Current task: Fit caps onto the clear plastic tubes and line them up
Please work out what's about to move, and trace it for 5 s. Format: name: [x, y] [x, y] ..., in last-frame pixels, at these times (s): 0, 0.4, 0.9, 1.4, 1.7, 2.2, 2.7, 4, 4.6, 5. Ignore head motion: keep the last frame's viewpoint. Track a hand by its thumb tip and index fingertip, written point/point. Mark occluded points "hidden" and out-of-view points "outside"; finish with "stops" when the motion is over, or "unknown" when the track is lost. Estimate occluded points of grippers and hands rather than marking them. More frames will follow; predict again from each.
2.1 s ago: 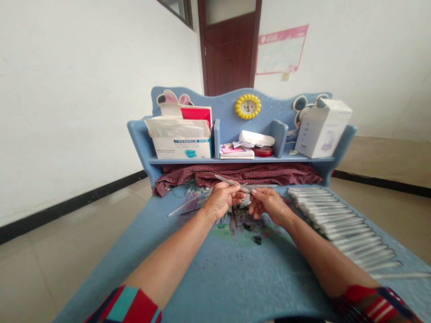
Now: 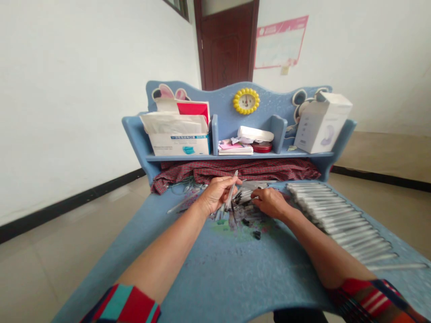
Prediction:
clear plastic pen tube: [231, 190] [231, 193] [232, 195] [233, 196] [234, 197] [229, 200] [229, 202] [235, 203] [240, 194] [254, 186]
clear pen cap: hidden hidden hidden hidden [252, 200] [253, 195] [253, 196] [252, 196] [254, 180] [267, 171]
left hand: [239, 178]/[241, 184] [240, 182]/[242, 189] [242, 186]/[243, 192] [243, 186]/[239, 193] [242, 187]/[240, 194] [246, 194]/[244, 201] [245, 197]/[246, 203] [248, 200]/[246, 207] [250, 190]/[246, 196] [251, 189]/[251, 195]
right hand: [255, 200]/[253, 199] [256, 201]/[253, 201] [255, 203]/[252, 204] [252, 208]/[251, 207] [250, 203]/[254, 199] [259, 189]/[260, 187] [260, 187]/[260, 187] [254, 193]/[255, 194] [251, 184]/[250, 186] [262, 174]/[264, 179]

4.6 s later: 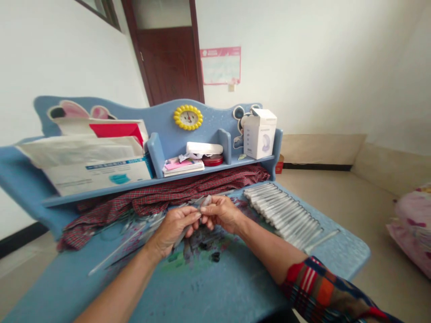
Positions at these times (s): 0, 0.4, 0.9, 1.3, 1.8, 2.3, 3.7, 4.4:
clear plastic pen tube: [191, 223] [205, 211] [300, 212] hidden hidden hidden hidden hidden
clear pen cap: [205, 203] [216, 192] hidden hidden hidden hidden hidden hidden
left hand: [202, 215]/[201, 222] [203, 214]/[205, 221] [214, 225]/[214, 229] [219, 231]/[217, 234] [206, 226]/[204, 230] [184, 234]/[183, 238] [169, 243]/[167, 252] [177, 239]/[178, 243]
right hand: [201, 210]/[202, 211] [209, 196]/[214, 200] [295, 208]/[294, 212] [288, 217]/[288, 220] [295, 216]/[290, 222] [258, 227]/[253, 230] [215, 213]/[215, 211] [213, 216]/[214, 218]

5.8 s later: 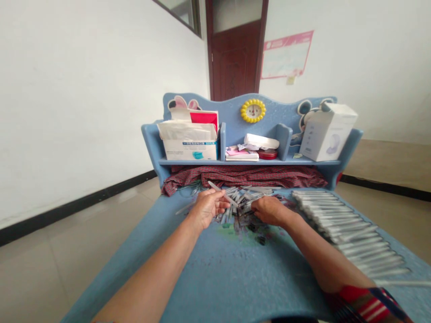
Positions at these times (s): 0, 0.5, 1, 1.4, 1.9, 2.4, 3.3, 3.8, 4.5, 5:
clear plastic pen tube: [223, 194] [223, 195] [221, 194] [221, 196] [222, 196] [223, 196] [222, 197] [223, 198] [223, 194] [196, 167]
thin pen refill: hidden hidden [242, 206] [240, 206] [240, 207] [242, 208] [241, 207] [241, 207] [237, 192] [208, 159]
left hand: [227, 193]/[225, 195] [227, 193]/[224, 195] [224, 192]/[222, 194] [225, 193]/[222, 195] [228, 195]/[224, 198] [229, 196]/[225, 199] [228, 195]/[223, 197] [229, 197]/[225, 198] [231, 197]/[231, 197] [188, 177]/[190, 173]
right hand: [258, 212]/[256, 214] [256, 215]/[255, 216] [251, 209]/[250, 211] [250, 207]/[250, 209] [252, 206]/[251, 208] [256, 214]/[254, 214] [253, 209]/[251, 208] [253, 208]/[252, 207] [249, 202]/[249, 202] [242, 207]/[240, 206]

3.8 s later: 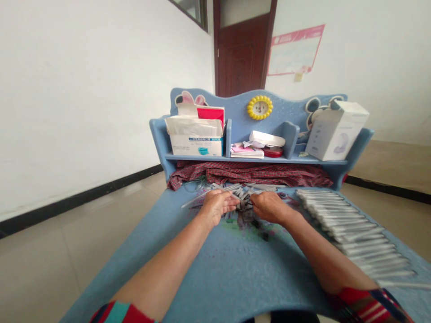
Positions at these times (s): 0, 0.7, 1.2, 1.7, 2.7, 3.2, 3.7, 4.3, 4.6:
clear plastic pen tube: [227, 194] [228, 190] [202, 162] [189, 165] [219, 183] [228, 190] stops
thin pen refill: [245, 203] [241, 188] [214, 154] hidden hidden hidden hidden hidden hidden
small pen tip: hidden hidden hidden hidden [248, 204] [248, 195] stops
left hand: [233, 193]/[230, 194] [235, 193]/[235, 193] [194, 171]/[196, 168] [185, 169]/[188, 162] [224, 183]/[225, 183] [232, 188]/[234, 189] stops
right hand: [256, 204]/[256, 204] [253, 198]/[253, 198] [246, 202]/[244, 202] [258, 215]/[258, 220] [250, 205]/[251, 204] [249, 197]/[252, 196] [247, 198]/[251, 198] [248, 197]/[249, 194] [248, 195]/[248, 193]

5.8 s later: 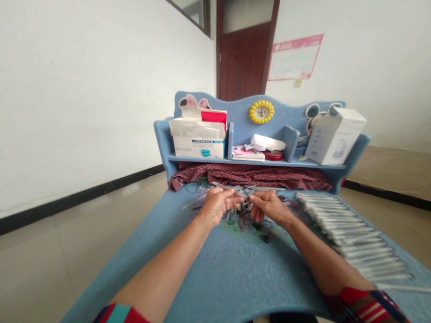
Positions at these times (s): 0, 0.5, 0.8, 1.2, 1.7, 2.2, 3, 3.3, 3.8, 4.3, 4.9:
clear plastic pen tube: [230, 191] [231, 190] [231, 191] [231, 191] [233, 188] [230, 186] [241, 209] stops
left hand: [236, 191]/[233, 191] [236, 191]/[233, 191] [237, 191]/[233, 191] [237, 191]/[234, 191] [238, 192]/[237, 189] [232, 185]/[231, 186] [250, 205]/[249, 211] [249, 204]/[248, 209] [250, 207]/[247, 211] [250, 211]/[248, 218] [250, 211]/[245, 220]
right hand: [249, 197]/[250, 206] [248, 200]/[249, 205] [247, 201]/[249, 204] [248, 199]/[250, 207] [253, 196]/[253, 208] [254, 200]/[258, 207] [260, 205]/[259, 203] [263, 199]/[262, 198] [265, 195]/[265, 198] [263, 201]/[264, 205] [258, 201]/[261, 208]

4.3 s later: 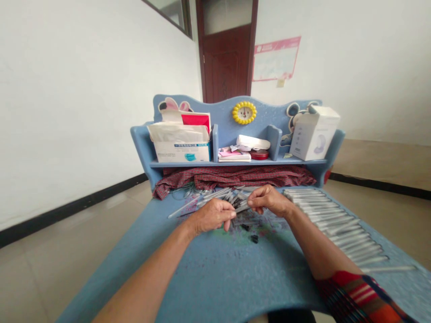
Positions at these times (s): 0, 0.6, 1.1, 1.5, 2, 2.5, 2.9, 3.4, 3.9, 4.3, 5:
clear plastic pen tube: [224, 216] [227, 214] [226, 213] [231, 201] [260, 192] [342, 213] hidden hidden hidden hidden hidden
clear pen cap: [243, 206] [242, 208] [238, 208] [242, 191] [271, 177] hidden hidden hidden hidden hidden hidden
left hand: [237, 215]/[236, 222] [237, 214]/[232, 224] [234, 215]/[228, 225] [235, 202]/[232, 206] [244, 201]/[241, 199] [248, 218]/[244, 218] [247, 218]/[244, 218] [248, 221]/[245, 222] [228, 213]/[227, 218] [226, 212]/[224, 216] [223, 194]/[222, 194]
right hand: [249, 203]/[251, 207] [244, 204]/[249, 210] [240, 205]/[245, 211] [239, 195]/[239, 194] [265, 183]/[265, 185] [340, 210]/[332, 213] [344, 214]/[333, 214] [342, 230]/[334, 224] [261, 206]/[257, 205] [258, 201]/[260, 202] [248, 206]/[247, 210]

